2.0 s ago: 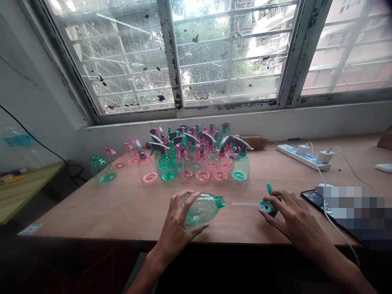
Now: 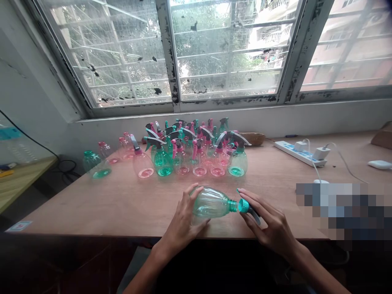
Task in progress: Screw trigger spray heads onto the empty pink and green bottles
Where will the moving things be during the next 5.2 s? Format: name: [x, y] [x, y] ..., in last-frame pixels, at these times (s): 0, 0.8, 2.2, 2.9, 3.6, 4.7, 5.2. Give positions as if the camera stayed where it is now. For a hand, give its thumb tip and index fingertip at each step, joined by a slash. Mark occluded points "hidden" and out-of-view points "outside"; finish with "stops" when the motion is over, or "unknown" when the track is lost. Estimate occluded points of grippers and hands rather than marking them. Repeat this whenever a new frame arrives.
left hand: [207, 217]/[205, 189] [209, 223]/[195, 183] [209, 228]/[195, 185] [207, 227]/[196, 186] [208, 229]/[196, 186] [208, 227]/[194, 185] [211, 229]/[196, 185]
right hand: [246, 214]/[239, 196] [237, 210]/[237, 206] stops

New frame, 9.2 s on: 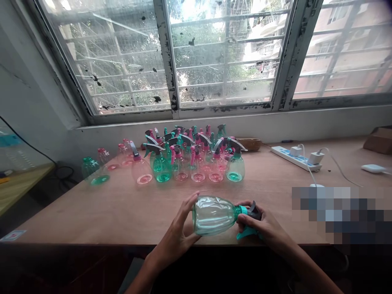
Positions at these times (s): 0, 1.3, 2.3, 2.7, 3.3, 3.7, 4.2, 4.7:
left hand: [204, 231]/[198, 196] [203, 228]/[197, 193] [207, 239]/[198, 195] [206, 235]/[198, 194] [206, 236]/[197, 195] [206, 239]/[196, 194] [207, 238]/[199, 195] [208, 243]/[201, 198]

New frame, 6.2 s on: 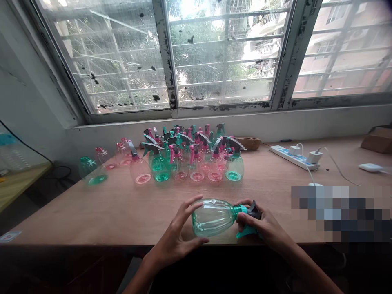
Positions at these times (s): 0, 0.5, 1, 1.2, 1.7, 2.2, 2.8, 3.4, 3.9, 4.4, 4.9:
left hand: [207, 240]/[205, 204] [206, 238]/[191, 192] [202, 232]/[196, 195] [206, 241]/[194, 193] [205, 240]/[195, 194] [206, 239]/[196, 194] [202, 233]/[198, 197] stops

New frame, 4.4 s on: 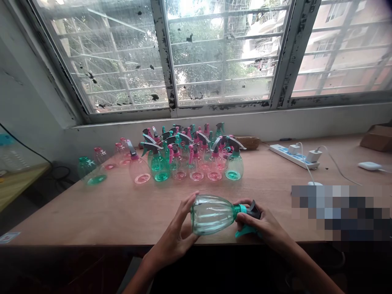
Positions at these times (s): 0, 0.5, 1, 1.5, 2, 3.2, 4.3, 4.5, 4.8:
left hand: [201, 232]/[196, 195] [203, 233]/[197, 194] [204, 238]/[196, 195] [205, 239]/[196, 193] [205, 240]/[195, 194] [204, 234]/[194, 193] [203, 233]/[197, 195] [206, 238]/[195, 193] [202, 229]/[196, 194]

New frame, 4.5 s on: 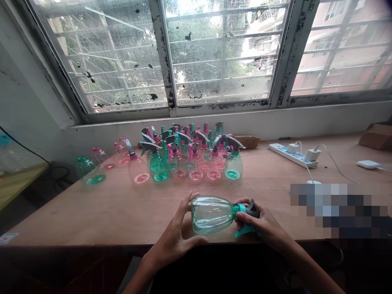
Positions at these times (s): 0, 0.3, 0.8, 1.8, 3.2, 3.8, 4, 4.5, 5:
left hand: [205, 237]/[195, 193] [201, 228]/[195, 193] [203, 232]/[194, 194] [205, 236]/[194, 192] [205, 236]/[193, 192] [201, 230]/[195, 193] [201, 231]/[194, 193] [204, 234]/[192, 192] [205, 238]/[191, 192]

